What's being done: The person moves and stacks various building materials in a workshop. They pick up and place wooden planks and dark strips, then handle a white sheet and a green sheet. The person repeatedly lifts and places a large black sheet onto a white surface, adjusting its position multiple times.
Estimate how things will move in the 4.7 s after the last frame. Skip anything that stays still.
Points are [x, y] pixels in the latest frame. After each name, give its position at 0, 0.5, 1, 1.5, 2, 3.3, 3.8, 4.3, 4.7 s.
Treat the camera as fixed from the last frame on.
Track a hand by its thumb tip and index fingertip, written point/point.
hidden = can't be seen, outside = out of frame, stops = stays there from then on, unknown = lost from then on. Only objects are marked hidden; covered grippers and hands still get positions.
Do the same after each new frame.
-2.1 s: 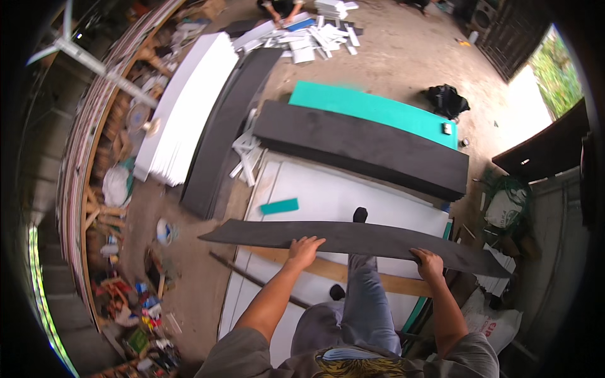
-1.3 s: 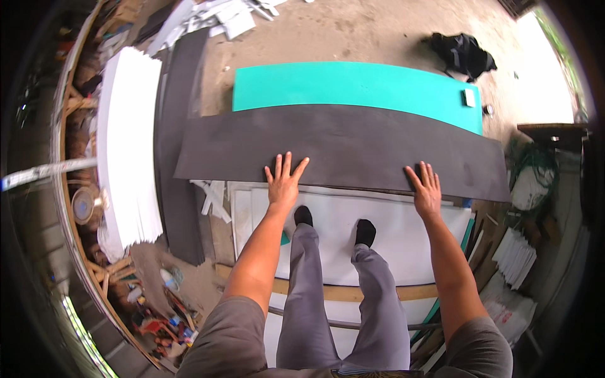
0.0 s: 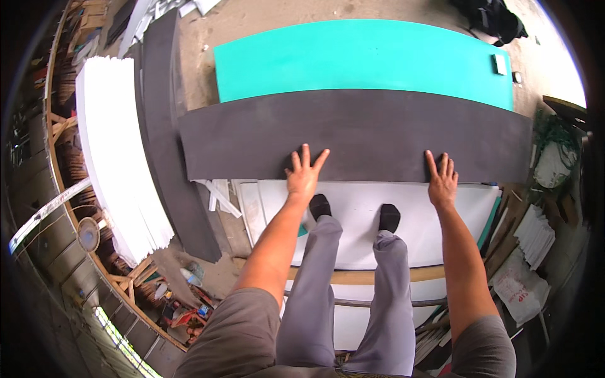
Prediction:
long black foam sheet: [354, 134] [367, 135] [425, 139] [425, 139] [425, 139] [425, 139] [425, 139] hidden hidden
light wooden plank: [350, 277] [350, 277] [350, 277] [350, 277] [350, 277] [409, 315] [442, 368] outside outside
left hand: [306, 173]/[326, 149] [315, 177]/[328, 149] [345, 190]/[342, 172] [353, 262]/[354, 246] [359, 282]/[362, 270] [411, 317]/[406, 304] [429, 376]/[429, 368] outside outside
right hand: [439, 179]/[428, 151] [431, 179]/[426, 150] [399, 195]/[408, 183] [364, 285]/[369, 281] [352, 287]/[350, 287] [373, 331]/[359, 326] outside/[381, 376] outside outside

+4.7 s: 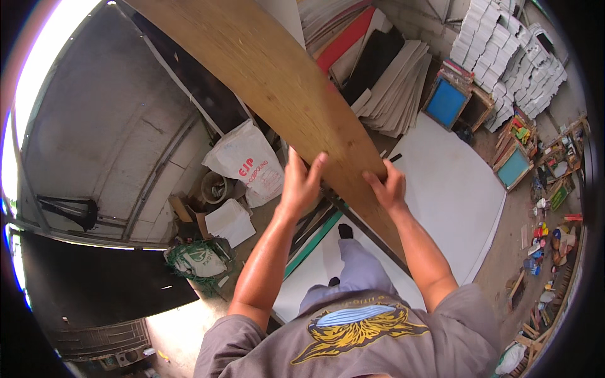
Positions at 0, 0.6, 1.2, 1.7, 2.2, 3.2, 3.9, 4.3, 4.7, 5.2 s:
light wooden plank: [288, 94] [205, 38] [207, 26] [210, 28] [221, 28] [201, 23] [176, 45] [175, 46] [192, 49] [199, 84]
left hand: [324, 154]/[307, 134] [228, 71]/[218, 68] [187, 17]/[179, 19] [203, 31]/[195, 31] [203, 20]/[194, 21] [226, 69]/[220, 71] [214, 79]/[208, 83] [213, 82]/[207, 90] [240, 89]/[237, 93] [301, 156]/[301, 154]
right hand: [363, 173]/[375, 170] [269, 81]/[275, 79] [220, 33]/[225, 33] [227, 45]/[230, 43] [227, 36]/[231, 34] [233, 60]/[238, 60] [219, 69]/[224, 70] [217, 69]/[223, 68] [239, 85]/[246, 80] [303, 146]/[313, 147]

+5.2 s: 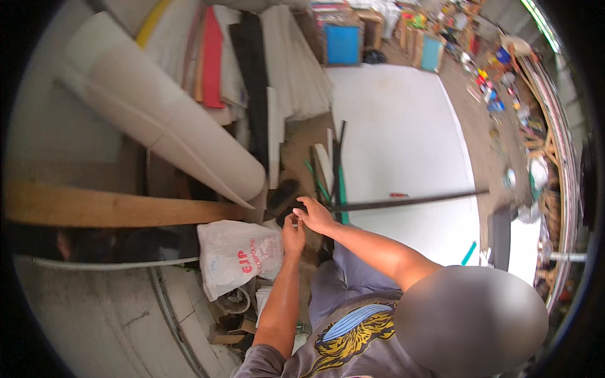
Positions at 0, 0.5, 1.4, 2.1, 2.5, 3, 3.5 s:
long dark metal bar: [406, 201] [406, 201] [396, 210] [454, 195] [501, 156] [494, 64] [317, 64]
left hand: [301, 219]/[296, 215] [361, 224]/[356, 213] [360, 223]/[357, 215] [362, 231]/[352, 218] [439, 198]/[424, 190] [417, 179]/[404, 173] [342, 176]/[307, 152]
right hand: [296, 210]/[301, 199] [361, 215]/[368, 212] [388, 209]/[398, 218] [435, 192]/[435, 197] [477, 163]/[480, 165] [510, 112]/[495, 115] [336, 171]/[316, 156]

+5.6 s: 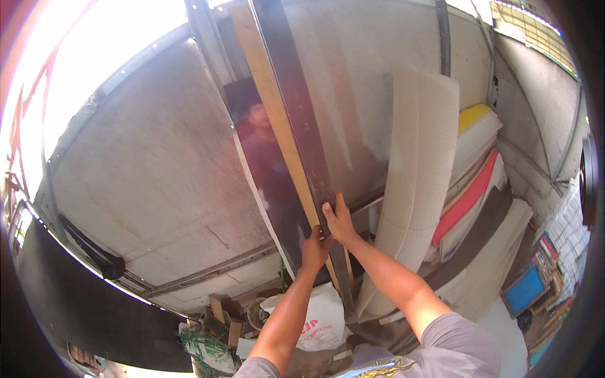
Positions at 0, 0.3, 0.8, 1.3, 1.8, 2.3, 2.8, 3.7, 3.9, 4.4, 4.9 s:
long dark metal bar: [302, 128] [286, 119] [279, 123] [278, 126] [280, 134] [303, 182] [315, 215] stops
left hand: [332, 235]/[322, 229] [324, 220]/[313, 215] [317, 219]/[308, 215] [314, 217]/[304, 216] [315, 227]/[302, 227] [332, 286]/[330, 283] [343, 368]/[339, 365] outside outside outside outside
right hand: [324, 202]/[329, 192] [315, 186]/[316, 181] [309, 189]/[314, 184] [306, 189]/[314, 185] [308, 200]/[317, 194] [335, 270]/[347, 263] [360, 359]/[370, 354] outside outside outside outside

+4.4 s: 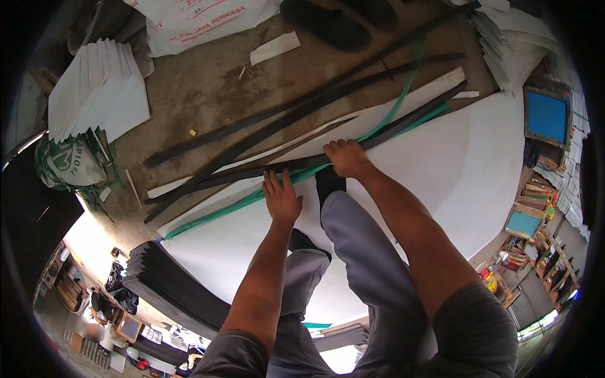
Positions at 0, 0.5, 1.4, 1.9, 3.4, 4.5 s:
bundle of green, black and white foam strips: [312, 163] [291, 158] hidden hidden hidden hidden
white sack with red lettering: [208, 19] [208, 19] [208, 19] [208, 19] [208, 19] outside
left hand: [298, 197]/[284, 169] [292, 190]/[278, 157] [198, 181]/[193, 38] unknown
right hand: [337, 164]/[327, 147] [338, 153]/[328, 140] [440, 6]/outside unknown

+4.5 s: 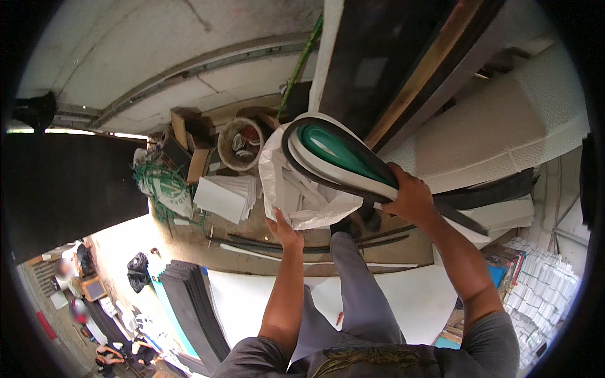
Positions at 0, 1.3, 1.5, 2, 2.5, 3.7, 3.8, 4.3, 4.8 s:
bundle of green, black and white foam strips: [345, 165] [317, 153] [319, 154] [317, 155] [295, 170] hidden hidden [292, 160] [292, 160]
bundle of black and white foam strips: [317, 253] [317, 253] [317, 253] [317, 253] [317, 253] [311, 261] [308, 263] [286, 272] [231, 277]
white sack with red lettering: [304, 184] [309, 198] [305, 198] [301, 204] [303, 192] [315, 182] stops
left hand: [274, 206]/[271, 203] [276, 235]/[268, 229] [271, 237]/[255, 230] [264, 235]/[258, 229] [266, 222]/[257, 215] [296, 256]/[300, 260] [295, 256]/[298, 259] [260, 265]/[267, 266] [227, 292]/[216, 282]
right hand: [386, 206]/[390, 165] [291, 203]/[282, 195] [289, 203]/[279, 195] [292, 208]/[281, 198] [292, 222]/[292, 206] [310, 258]/[310, 255] [306, 264]/[306, 261] [292, 275]/[290, 266] [237, 291]/[229, 279]

